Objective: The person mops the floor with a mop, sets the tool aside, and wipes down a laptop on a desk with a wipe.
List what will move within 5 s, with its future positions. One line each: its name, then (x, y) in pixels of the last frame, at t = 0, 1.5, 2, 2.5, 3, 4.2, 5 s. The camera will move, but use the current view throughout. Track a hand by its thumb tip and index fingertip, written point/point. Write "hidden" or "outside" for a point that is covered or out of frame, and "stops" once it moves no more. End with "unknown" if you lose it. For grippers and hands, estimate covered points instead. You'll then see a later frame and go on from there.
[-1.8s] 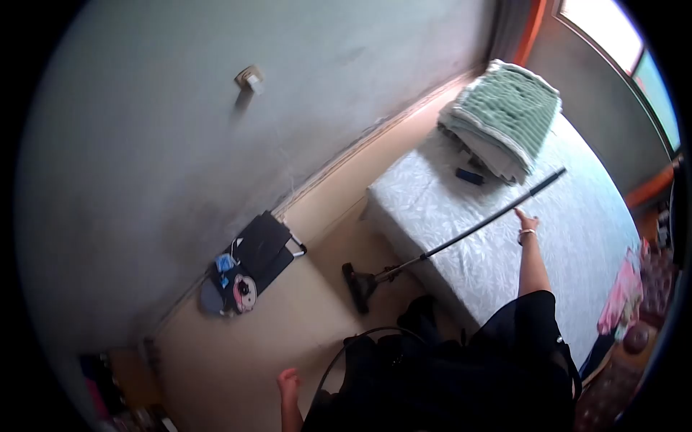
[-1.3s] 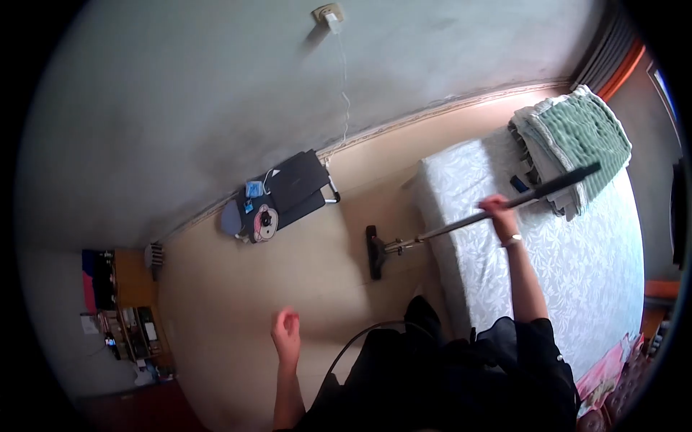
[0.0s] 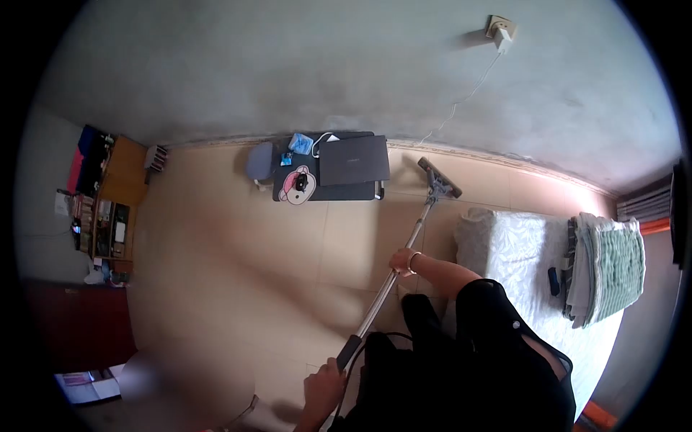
sponge mop with metal handle: (398, 270) (343, 353) (394, 302) hidden hidden (262, 352) (323, 353)
left hand: (346, 373)/(332, 370) outside (325, 380)/(320, 375) unknown
right hand: (399, 273)/(397, 270) (319, 387)/(320, 385) (388, 298)/(389, 296) unknown

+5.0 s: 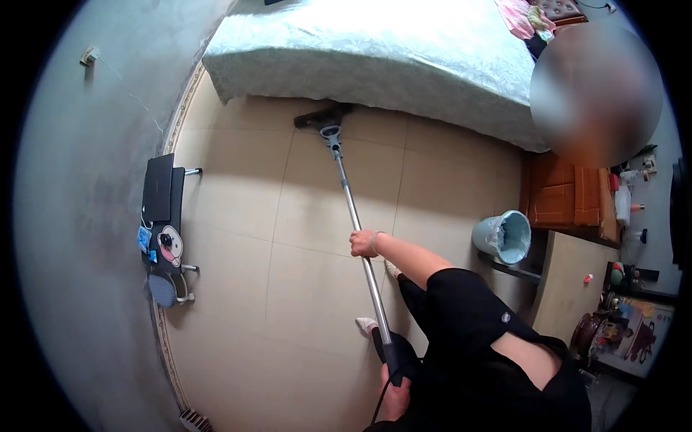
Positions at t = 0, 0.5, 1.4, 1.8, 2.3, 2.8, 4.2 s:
sponge mop with metal handle: (360, 238) (379, 314) (398, 253) (404, 296) (481, 219) (494, 153) hidden
left hand: (406, 378)/(390, 365) (379, 408)/(370, 400) (399, 405)/(393, 401) (387, 402)/(380, 396) (398, 325)/(396, 308) (457, 155)/(456, 147) unknown
right hand: (363, 254)/(362, 253) (378, 362)/(376, 361) (398, 287)/(393, 287) (378, 363)/(381, 359) (460, 237)/(457, 236) (485, 168)/(483, 165) unknown

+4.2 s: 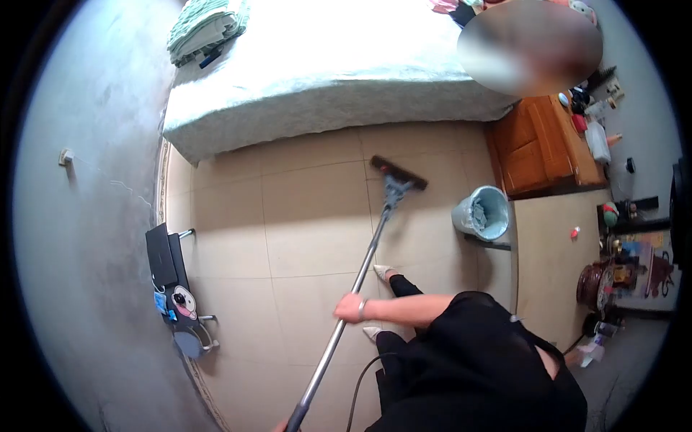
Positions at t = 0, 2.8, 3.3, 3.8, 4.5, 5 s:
sponge mop with metal handle: hidden (344, 305) (371, 284) (400, 259) (443, 214) (408, 251)

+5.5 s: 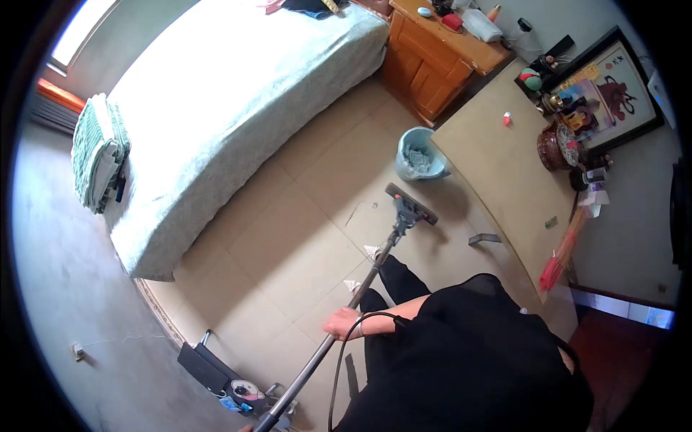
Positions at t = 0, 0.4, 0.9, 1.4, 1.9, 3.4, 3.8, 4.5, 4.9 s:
sponge mop with metal handle: (348, 309) (370, 279) (356, 268) (375, 255) (382, 216) (368, 178) (376, 190) (352, 157) (376, 77)
light blue waste bin: (421, 156) (419, 137) (404, 110) stops
left hand: outside/(250, 430) (285, 418)/(275, 398) (294, 409)/(284, 390) (332, 374)/(323, 357) (331, 282)/(329, 270) (311, 207)/(311, 202) (318, 232)/(318, 222) (263, 186)/(279, 169) (297, 61)/(303, 50)
right hand: (338, 335)/(337, 331) (361, 301)/(360, 298) (352, 291)/(351, 288) (381, 262)/(380, 259) (397, 209)/(395, 209) (392, 179)/(394, 176) (395, 195)/(394, 194) (376, 160)/(370, 167) (387, 92)/(387, 95)

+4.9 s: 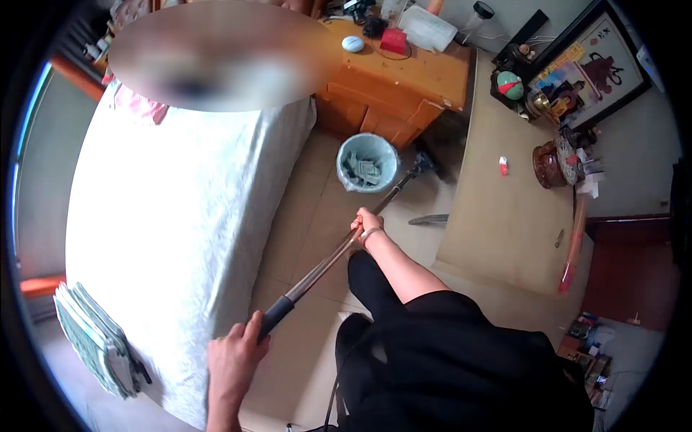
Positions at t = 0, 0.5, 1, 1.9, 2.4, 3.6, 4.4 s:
sponge mop with metal handle: (351, 238) (362, 175) (346, 228) (401, 199) (354, 213) (388, 274) (409, 351)
left hand: (267, 340)/(258, 316) (279, 232)/(278, 204) (228, 331)/(227, 300) (339, 229)/(345, 206) (229, 298)/(234, 263) (315, 410)/(325, 379) outside
right hand: (358, 208)/(362, 215) (375, 168)/(376, 173) (345, 225)/(344, 232) (419, 192)/(421, 194) (358, 209)/(361, 213) (382, 254)/(380, 261) (403, 322)/(404, 325)

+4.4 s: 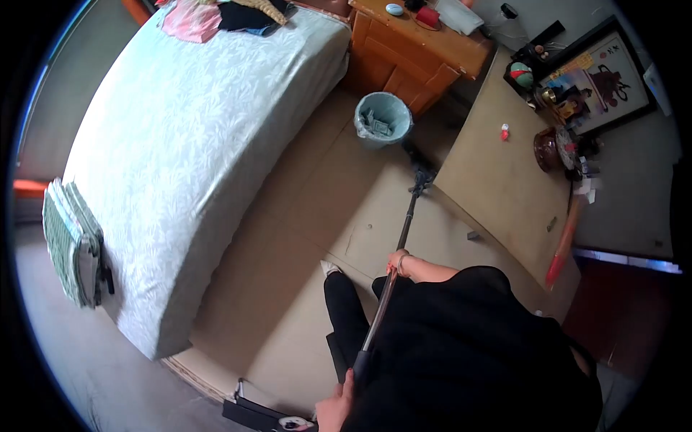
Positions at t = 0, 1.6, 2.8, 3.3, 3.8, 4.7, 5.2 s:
sponge mop with metal handle: (393, 275) (393, 356) hidden (459, 364) (464, 386) (493, 304) (478, 337)
left hand: (355, 395)/(350, 370) outside unknown
right hand: (389, 259)/(389, 261) (381, 347)/(385, 343) unknown

